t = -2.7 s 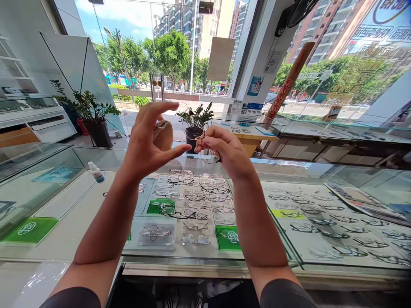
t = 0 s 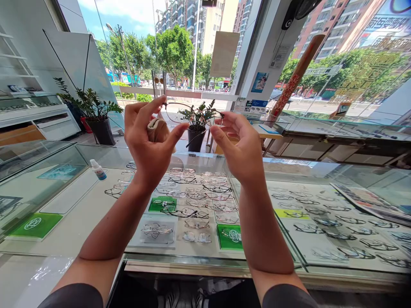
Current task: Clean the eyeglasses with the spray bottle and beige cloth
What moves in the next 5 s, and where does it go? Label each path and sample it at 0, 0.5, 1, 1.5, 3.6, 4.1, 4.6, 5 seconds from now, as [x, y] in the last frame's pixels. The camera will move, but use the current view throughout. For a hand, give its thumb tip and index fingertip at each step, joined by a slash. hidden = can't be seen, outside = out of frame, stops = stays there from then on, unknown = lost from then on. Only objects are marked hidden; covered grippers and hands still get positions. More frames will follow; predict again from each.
right hand: [210, 126]/[216, 114] [211, 126]/[217, 112] [213, 124]/[222, 108] [210, 128]/[219, 110] [215, 129]/[215, 117] [216, 127]/[218, 114] [215, 124]/[226, 101] [212, 128]/[222, 95]

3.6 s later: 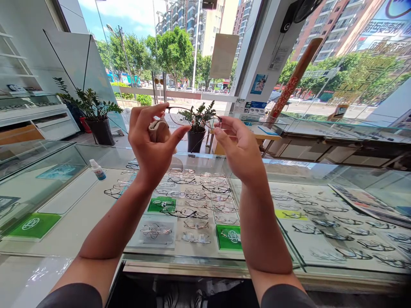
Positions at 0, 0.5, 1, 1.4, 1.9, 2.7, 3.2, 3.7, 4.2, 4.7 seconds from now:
thin dark-framed eyeglasses: [194, 117] [194, 116] [196, 110] [192, 110] [192, 107] [197, 114] [193, 119] [198, 140] [199, 130] [192, 129]
beige cleaning cloth: [159, 132] [159, 131] [159, 130] [158, 131] [158, 134] [162, 136] [160, 136] [169, 141] [177, 147] [173, 144]
left hand: [191, 130]/[168, 105] [190, 128]/[169, 106] [188, 129]/[171, 98] [179, 123]/[158, 96] [181, 127]/[156, 94] [188, 127]/[166, 98] [189, 126]/[171, 99] [198, 144]/[190, 110] [204, 134]/[195, 142] [199, 131]/[190, 138]
right hand: [214, 129]/[215, 118] [216, 128]/[217, 115] [215, 125]/[225, 102] [212, 128]/[222, 97] [231, 119]/[225, 103] [225, 119]/[225, 102] [223, 124]/[213, 119] [199, 140]/[198, 143] [199, 133]/[197, 132] [194, 139]/[186, 132]

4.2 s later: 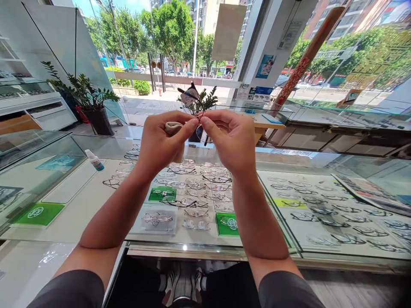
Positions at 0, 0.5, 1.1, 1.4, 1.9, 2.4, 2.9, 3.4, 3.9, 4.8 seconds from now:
thin dark-framed eyeglasses: [198, 115] [191, 115] [191, 125] [188, 155] [186, 166] [186, 168] hidden hidden hidden hidden
black eyeglasses with tag: hidden [184, 170] [184, 170] [184, 170] [184, 170] [184, 170] [184, 170] [185, 169] [185, 168] [195, 128]
beige cleaning cloth: [174, 135] [170, 133] [169, 137] [167, 161] hidden hidden hidden hidden hidden [171, 151]
left hand: [204, 120]/[194, 130] [198, 117]/[188, 125] [190, 129]/[185, 132] [185, 157]/[183, 159] [181, 177]/[180, 175] [179, 177]/[180, 175] [172, 198]/[173, 198] [179, 186]/[175, 185] [180, 170]/[178, 172] [199, 131]/[188, 132]
right hand: [199, 119]/[196, 118] [193, 126]/[184, 118] [191, 128]/[190, 134] [198, 126]/[206, 142] [197, 130]/[211, 145] [195, 131]/[210, 146] [195, 128]/[213, 147] [193, 127]/[211, 148] [194, 133]/[209, 148] [196, 127]/[201, 139]

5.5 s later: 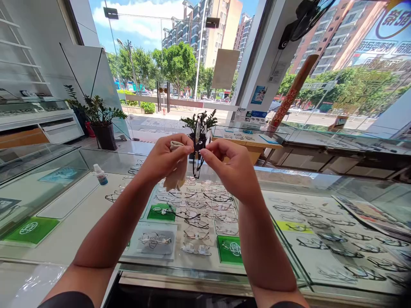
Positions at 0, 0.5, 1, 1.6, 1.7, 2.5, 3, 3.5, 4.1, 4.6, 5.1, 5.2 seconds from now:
black eyeglasses with tag: [197, 150] [200, 147] [198, 148] [197, 150] [197, 151] [196, 156] [197, 152] [198, 144] [200, 143] [202, 146] [197, 136] [194, 133]
beige cleaning cloth: [176, 169] [179, 168] [181, 169] [185, 169] [184, 170] [191, 174] [194, 173] [193, 162] [189, 165] [192, 169] [190, 161] [190, 161]
left hand: [194, 151]/[188, 153] [192, 151]/[186, 153] [196, 152]/[188, 153] [197, 155]/[185, 154] [196, 156]/[186, 154] [196, 157]/[189, 155] [198, 154]/[189, 153] [194, 148]/[187, 150] [191, 151]/[185, 153] [201, 153]/[190, 155] [192, 142]/[185, 146] [189, 140]/[183, 143]
right hand: [200, 151]/[204, 159] [203, 149]/[207, 157] [198, 150]/[204, 159] [196, 153]/[202, 160] [195, 154]/[202, 161] [196, 161]/[204, 165] [193, 158]/[203, 162] [207, 149]/[208, 154] [231, 134]/[236, 123] [201, 146]/[212, 130] [215, 145]/[217, 132] [217, 146]/[217, 133]

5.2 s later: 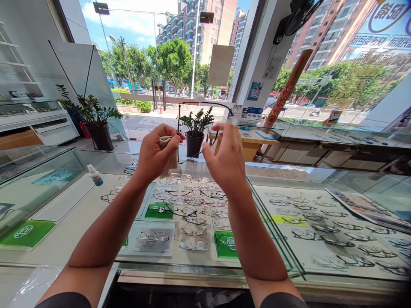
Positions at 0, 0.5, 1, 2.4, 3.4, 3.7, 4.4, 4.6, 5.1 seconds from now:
black eyeglasses with tag: [185, 130] [182, 126] [188, 135] [195, 134] [195, 136] [203, 137] [194, 173] [190, 176] [187, 179]
beige cleaning cloth: [168, 156] [167, 154] [168, 161] [142, 217] [146, 214] stops
small spray bottle: [95, 175] [95, 175] [95, 175] [95, 175] [93, 177] [99, 170] [158, 181] stops
left hand: [181, 137]/[176, 141] [179, 135]/[175, 139] [190, 143]/[179, 148] [152, 187]/[150, 189] [105, 176]/[96, 174] [117, 164]/[114, 167] [177, 180]/[173, 182] [178, 183]/[172, 185] [163, 167]/[168, 183]
right hand: [210, 143]/[209, 129] [198, 146]/[199, 137] [178, 155]/[178, 147] [188, 158]/[186, 152] [187, 158]/[186, 153] [194, 153]/[193, 147] [187, 179]/[185, 176] [184, 183]/[182, 181] [183, 183]/[180, 184]

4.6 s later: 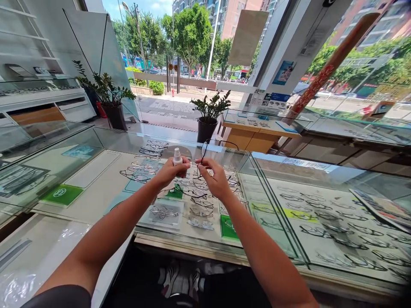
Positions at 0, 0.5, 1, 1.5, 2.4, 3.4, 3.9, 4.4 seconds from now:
black eyeglasses with tag: [204, 160] [201, 162] [196, 164] [193, 165] [203, 158] stops
small spray bottle: [177, 160] [179, 160] [181, 164] [181, 165] [188, 169] [190, 169] [121, 137] [123, 141]
left hand: [192, 165]/[186, 167] [179, 148]/[182, 164] [184, 154]/[184, 168] [183, 156]/[183, 169] [193, 163]/[183, 176] [192, 165]/[182, 174] [126, 138]/[124, 138] unknown
right hand: [198, 166]/[195, 164] [197, 166]/[194, 166] [194, 170]/[189, 172] [193, 172]/[186, 174] [203, 162]/[196, 163] [202, 162]/[195, 163] [206, 160]/[198, 160] [206, 160]/[197, 160]

